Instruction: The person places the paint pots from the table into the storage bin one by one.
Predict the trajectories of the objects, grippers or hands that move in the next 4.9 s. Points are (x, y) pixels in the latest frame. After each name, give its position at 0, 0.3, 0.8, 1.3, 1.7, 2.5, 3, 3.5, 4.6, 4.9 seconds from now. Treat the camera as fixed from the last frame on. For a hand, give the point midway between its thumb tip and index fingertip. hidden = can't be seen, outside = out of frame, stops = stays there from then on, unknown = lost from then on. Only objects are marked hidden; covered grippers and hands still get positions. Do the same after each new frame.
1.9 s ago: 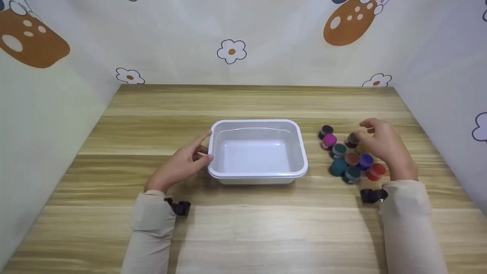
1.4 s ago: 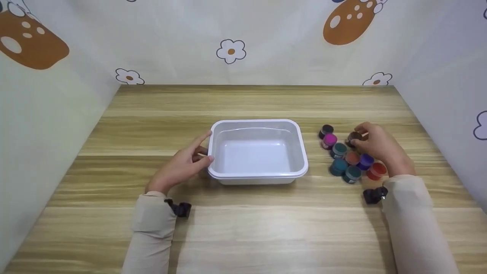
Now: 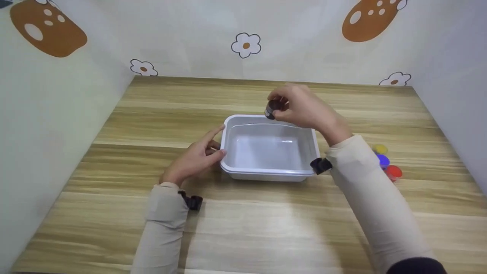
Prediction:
dark brown paint pot: (272, 110) (250, 120) (241, 135) (239, 142) stops
right hand: (270, 111) (245, 125) (237, 140) (235, 146) (234, 145) (300, 111) (339, 124) (335, 131) (333, 131) (338, 125)

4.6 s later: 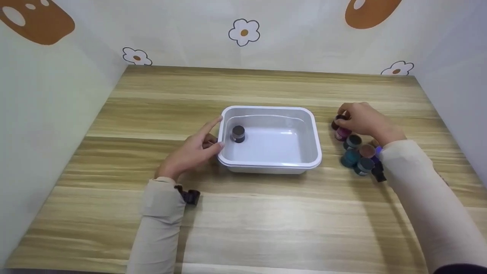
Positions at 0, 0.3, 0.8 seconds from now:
black paint pot: (339, 122) (342, 117) (329, 103)
right hand: (334, 122) (338, 116) (325, 101)

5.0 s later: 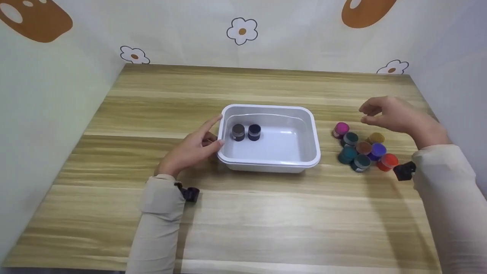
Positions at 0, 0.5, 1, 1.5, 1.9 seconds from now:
yellow paint pot: (375, 139) (375, 139) (375, 137) (365, 120) (313, 111)
right hand: (357, 120) (369, 139) (368, 139) (362, 119) (314, 111)

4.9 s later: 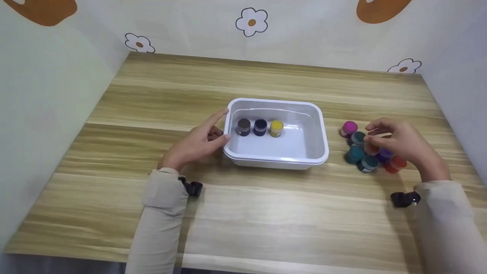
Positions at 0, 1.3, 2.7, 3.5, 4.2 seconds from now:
dark green paint pot: (357, 139) (321, 114) (289, 129) stops
right hand: (362, 137) (322, 116) (287, 131) (352, 120) (344, 130)

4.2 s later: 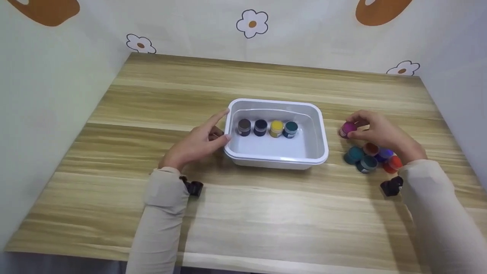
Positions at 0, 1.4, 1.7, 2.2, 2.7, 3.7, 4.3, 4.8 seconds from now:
magenta paint pot: (348, 129) (251, 138) (245, 140) stops
blue-violet paint pot: (385, 155) (385, 155) (385, 155) (385, 155) (385, 155) (385, 155) (385, 152) (363, 129)
right hand: (344, 131) (247, 140) (241, 141) (237, 142) (256, 135) (382, 155) (383, 152) (363, 131)

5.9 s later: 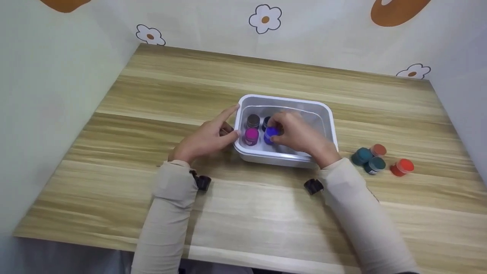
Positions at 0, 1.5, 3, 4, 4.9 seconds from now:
red paint pot: (403, 167) (403, 167) (393, 138) (293, 135) (287, 135)
right hand: (267, 136) (393, 137) (388, 138) (287, 137) (278, 137)

